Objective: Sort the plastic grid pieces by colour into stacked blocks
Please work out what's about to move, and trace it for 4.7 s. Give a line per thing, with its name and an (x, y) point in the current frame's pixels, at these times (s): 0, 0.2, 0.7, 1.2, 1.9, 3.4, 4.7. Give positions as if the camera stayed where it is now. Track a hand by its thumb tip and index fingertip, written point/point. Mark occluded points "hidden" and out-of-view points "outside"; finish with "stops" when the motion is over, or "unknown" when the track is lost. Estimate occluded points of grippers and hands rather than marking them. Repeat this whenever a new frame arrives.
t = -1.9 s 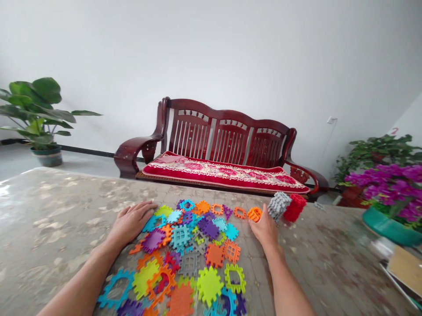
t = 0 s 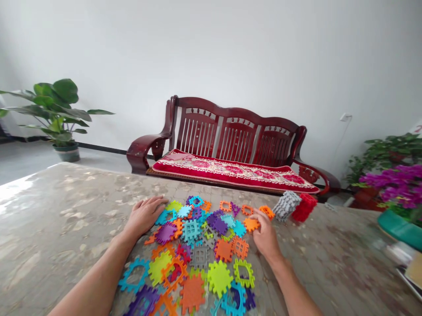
solid orange grid piece: (251, 225) (251, 223) (250, 223) (250, 223) (266, 211) (266, 212) hidden
orange cut-out grid piece: (206, 206) (206, 206) (206, 206) (206, 206) (206, 206) (215, 201) (267, 209)
right hand: (257, 232)/(249, 220) (250, 230)/(247, 214) (251, 230)/(250, 213) (252, 229)/(254, 216) (270, 215)/(276, 203) (219, 201)/(217, 198) (269, 212)/(276, 205)

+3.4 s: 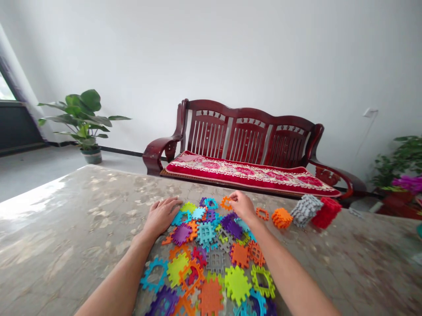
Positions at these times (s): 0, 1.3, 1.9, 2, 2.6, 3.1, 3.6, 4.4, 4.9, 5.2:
orange cut-out grid piece: (228, 203) (283, 213) stops
pale orange frame piece: (239, 208) (239, 208) (239, 208) (239, 208) (239, 208) (228, 207) (235, 206) (261, 223) (261, 226) (269, 217)
orange frame piece: (262, 213) (262, 213) (260, 212) hidden hidden hidden hidden (252, 217) stops
right hand: (232, 203)/(229, 200) (286, 216)/(293, 209) (264, 217)/(258, 207) (257, 216)/(252, 209) (238, 209)/(235, 205) (227, 210)/(227, 202) (238, 206)/(237, 206) (267, 223)/(266, 219) (263, 236)/(260, 218) (269, 224)/(270, 213)

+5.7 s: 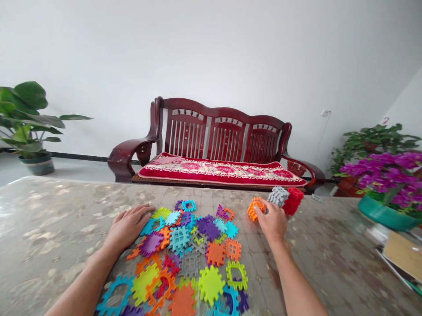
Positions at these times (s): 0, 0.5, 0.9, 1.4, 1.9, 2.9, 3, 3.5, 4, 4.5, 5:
solid salmon grid piece: (183, 302) (183, 302) (183, 302) (183, 302) (183, 302) (201, 313) (201, 313) outside (212, 312) stops
blue cut-out grid piece: (115, 295) (115, 295) (115, 295) (115, 295) (127, 293) (149, 290) (151, 290) hidden hidden hidden hidden
solid lime grid piece: (145, 283) (145, 283) (145, 283) (145, 283) (145, 284) (167, 285) (166, 286) (173, 298) hidden hidden hidden
purple window grid piece: (132, 312) (132, 312) (132, 312) (132, 312) outside (161, 313) outside outside outside hidden hidden
solid purple grid piece: (151, 244) (151, 244) (151, 244) (151, 244) (158, 250) (180, 250) (180, 252) (187, 253) (185, 265) (189, 240) (176, 225)
left hand: (149, 214)/(154, 210) (149, 214)/(154, 209) (155, 215)/(159, 209) (157, 204)/(161, 195) (162, 223)/(163, 212) (175, 199)/(178, 194) (183, 199)/(186, 196) (187, 197)/(191, 197) outside/(191, 271) (194, 275)/(200, 241) outside/(214, 294)
right hand: (257, 206)/(261, 201) (238, 217)/(236, 212) (219, 232)/(217, 226) (225, 223)/(223, 215) (220, 220)/(219, 211) (233, 223)/(231, 214) (235, 223)/(232, 213) (239, 220)/(232, 214) stops

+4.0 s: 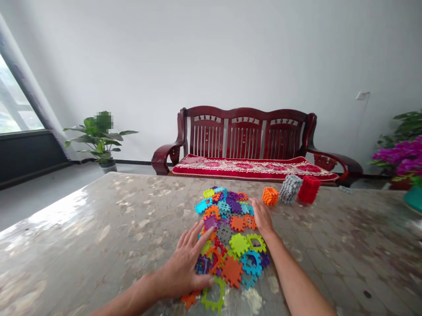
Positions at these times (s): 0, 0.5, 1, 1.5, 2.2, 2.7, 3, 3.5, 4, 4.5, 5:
orange round-hole grid piece: hidden hidden hidden hidden hidden (213, 206) (213, 206) (215, 204) (245, 206) (244, 205) (275, 187)
orange window grid piece: (191, 298) hidden hidden hidden (190, 219) stops
lime square frame piece: (214, 294) (214, 294) (214, 274) (203, 231) stops
solid purple grid piece: (210, 225) (212, 212) (202, 203) stops
left hand: (211, 281)/(214, 229) (216, 234)/(220, 212) (217, 299)/(230, 245) (208, 235)/(215, 214) (196, 196)/(199, 192) (190, 200)/(194, 196) stops
right hand: (255, 201)/(248, 200) (252, 201)/(247, 201) (252, 201)/(247, 201) (247, 205)/(244, 202) (244, 205)/(243, 201) (241, 209)/(238, 201) (221, 214)/(211, 198) (216, 210)/(211, 196) (247, 208)/(249, 198) (248, 213)/(245, 198) (274, 190)/(280, 187)

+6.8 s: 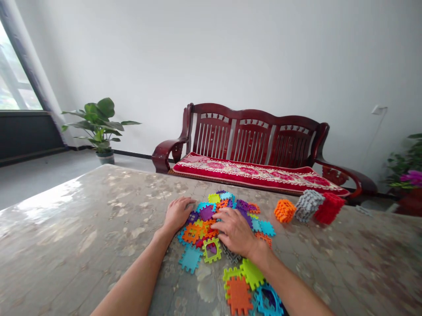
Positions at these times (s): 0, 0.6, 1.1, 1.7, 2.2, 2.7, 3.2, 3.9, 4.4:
orange large-hole grid piece: (211, 228) (262, 218) (260, 221) (258, 219) (257, 219) (279, 206) (289, 204) (286, 205) (286, 205)
right hand: (219, 234)/(211, 229) (267, 212)/(259, 210) (261, 223)/(262, 211) (260, 224)/(263, 210) (259, 223)/(263, 209) (276, 210)/(285, 199) (290, 206)/(300, 197) (277, 207)/(278, 198) (236, 223)/(230, 217)

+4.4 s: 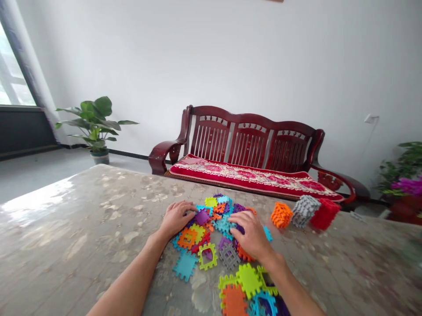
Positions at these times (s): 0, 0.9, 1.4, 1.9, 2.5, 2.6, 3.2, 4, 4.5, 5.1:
orange window grid piece: (187, 238) (187, 238) (207, 226) (253, 224) (267, 211) (280, 208) (283, 208) stops
solid lime grid piece: (249, 279) (249, 279) (249, 279) (249, 279) (249, 279) (249, 279) (249, 279) (243, 273) (235, 256) (228, 239)
lime arch-hole grid piece: (267, 280) (267, 280) (267, 280) (267, 280) (267, 280) (267, 280) (267, 280) (257, 264) (251, 256) (248, 254)
solid salmon grid piece: (235, 301) (235, 301) (235, 301) (235, 301) (235, 301) (235, 301) (235, 301) (234, 301) (211, 253) (210, 247)
blue cut-out grid piece: (264, 305) (264, 305) (264, 305) (264, 305) (264, 305) (264, 305) (264, 305) (253, 306) (240, 280) (228, 258)
left hand: (194, 213)/(196, 212) (185, 205)/(190, 204) (185, 206)/(190, 204) (186, 206)/(190, 205) (186, 207)/(190, 206) (187, 207)/(190, 206) (187, 207)/(190, 207) (191, 205)/(194, 202) (196, 209)/(200, 207) (195, 209)/(199, 205)
right hand: (233, 228)/(227, 221) (198, 239)/(194, 233) (213, 228)/(207, 222) (252, 232)/(251, 214) (265, 218)/(269, 208) (275, 212)/(282, 206) (281, 208)/(293, 209) outside/(236, 269) (207, 263)/(210, 240) (217, 202)/(217, 194)

